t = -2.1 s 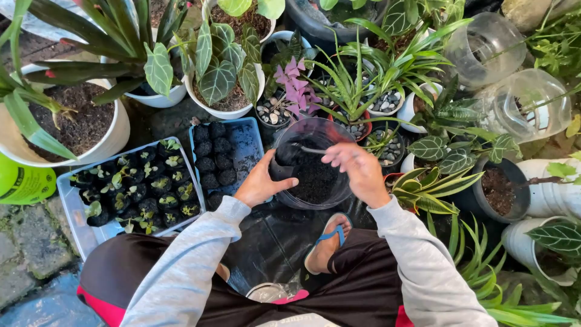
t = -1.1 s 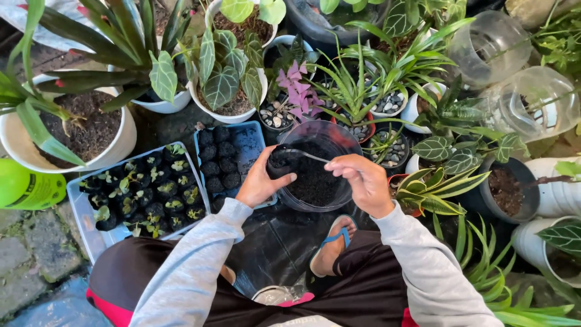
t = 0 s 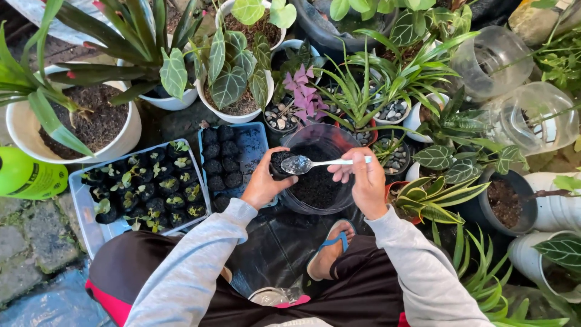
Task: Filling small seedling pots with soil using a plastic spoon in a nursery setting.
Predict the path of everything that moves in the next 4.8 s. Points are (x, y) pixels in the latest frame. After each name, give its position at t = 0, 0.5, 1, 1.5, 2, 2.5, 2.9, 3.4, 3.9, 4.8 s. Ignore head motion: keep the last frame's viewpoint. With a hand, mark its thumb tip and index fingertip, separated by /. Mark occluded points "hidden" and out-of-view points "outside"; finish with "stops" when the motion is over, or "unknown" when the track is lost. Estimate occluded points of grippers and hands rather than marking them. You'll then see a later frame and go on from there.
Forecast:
right hand: (361, 152)/(346, 156) (346, 153)/(335, 159) (350, 154)/(338, 161) (352, 151)/(338, 157) (350, 150)/(337, 153) (347, 150)/(334, 157) (347, 149)/(335, 156) (345, 147)/(334, 155) stops

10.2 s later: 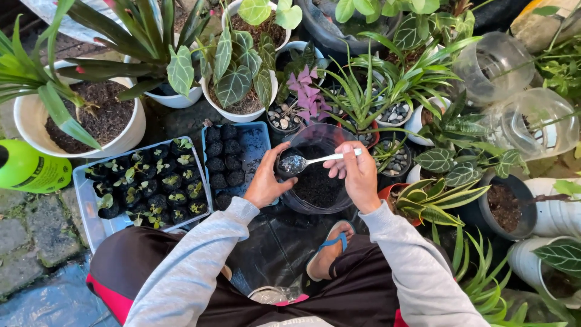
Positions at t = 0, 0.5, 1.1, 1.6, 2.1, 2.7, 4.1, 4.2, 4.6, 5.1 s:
white plastic spoon: (318, 160) (318, 159) (317, 157) (326, 152) (324, 158) (320, 158) (324, 157) (327, 156) (319, 161) (314, 163)
right hand: (350, 144)/(338, 151) (350, 146)/(339, 152) (348, 144)/(338, 151) (362, 141)/(350, 144) (354, 144)/(345, 150) (350, 143)/(341, 150) (358, 144)/(346, 149) (364, 143)/(351, 147) (349, 146)/(339, 153) (343, 147)/(334, 154)

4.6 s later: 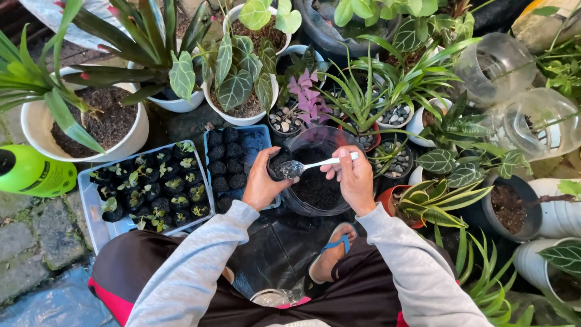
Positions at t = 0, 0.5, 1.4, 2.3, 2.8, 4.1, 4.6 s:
left hand: (297, 181)/(280, 150) (296, 183)/(278, 152) (295, 183)/(283, 154) (298, 181)/(284, 153) (300, 183)/(290, 157) (295, 182)/(279, 152) (298, 179)/(282, 149)
right hand: (345, 148)/(336, 156) (339, 150)/(331, 157) (354, 145)/(340, 147) (326, 158)/(332, 158) stops

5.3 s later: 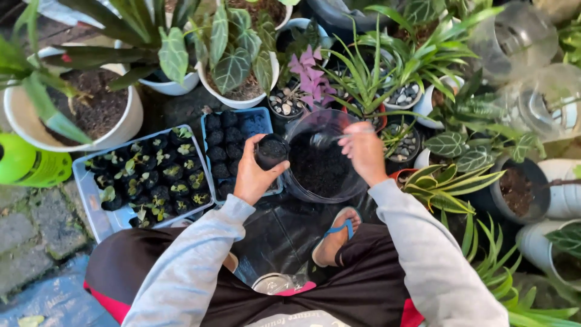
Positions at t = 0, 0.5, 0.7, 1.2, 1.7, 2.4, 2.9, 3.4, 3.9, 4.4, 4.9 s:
small black seedling pot: (271, 153) (276, 157) (277, 156) (279, 154) (293, 157) (289, 153) (289, 154) (288, 154) (288, 153) (285, 150) (286, 156)
white plastic spoon: (341, 137) (327, 144) (322, 147) (309, 154) (349, 137) (332, 150) (330, 151) (316, 157) (326, 146) (314, 163) (336, 153)
left hand: (290, 166)/(266, 137) (295, 170)/(276, 139) (295, 169)/(275, 139) (294, 167)/(276, 139) (305, 171)/(289, 139) (303, 165)/(289, 135) (304, 168)/(290, 134) (301, 168)/(292, 132) (300, 167)/(290, 134) (299, 165)/(281, 131) (298, 172)/(290, 136)
right hand: (357, 131)/(349, 130) (310, 155)/(308, 156) (307, 158)/(305, 162) (323, 142)/(314, 147) (384, 132)/(366, 130) (354, 164)/(339, 157) (350, 163)/(334, 158) (340, 167)/(326, 163) (351, 160)/(333, 158) (330, 164)/(325, 161) (377, 141)/(360, 145)

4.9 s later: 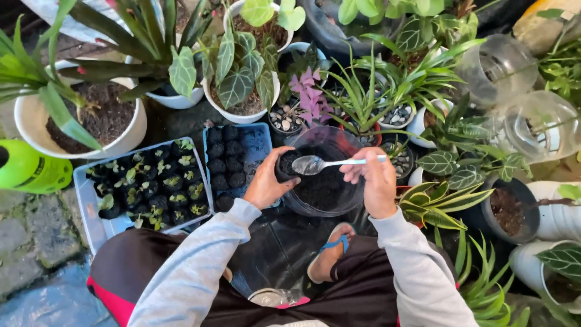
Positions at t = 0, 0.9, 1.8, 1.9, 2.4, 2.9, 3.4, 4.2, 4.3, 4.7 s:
white plastic spoon: (336, 163) (322, 164) (325, 164) (324, 163) (323, 163) (316, 163) stops
right hand: (374, 152)/(358, 156) (354, 154)/(341, 159) (356, 154)/(344, 159) (356, 154)/(343, 159) (354, 153)/(342, 157) (346, 155)/(335, 159) (353, 153)/(341, 158) (353, 153)/(342, 156) (345, 156)/(335, 161) (345, 155)/(335, 158)

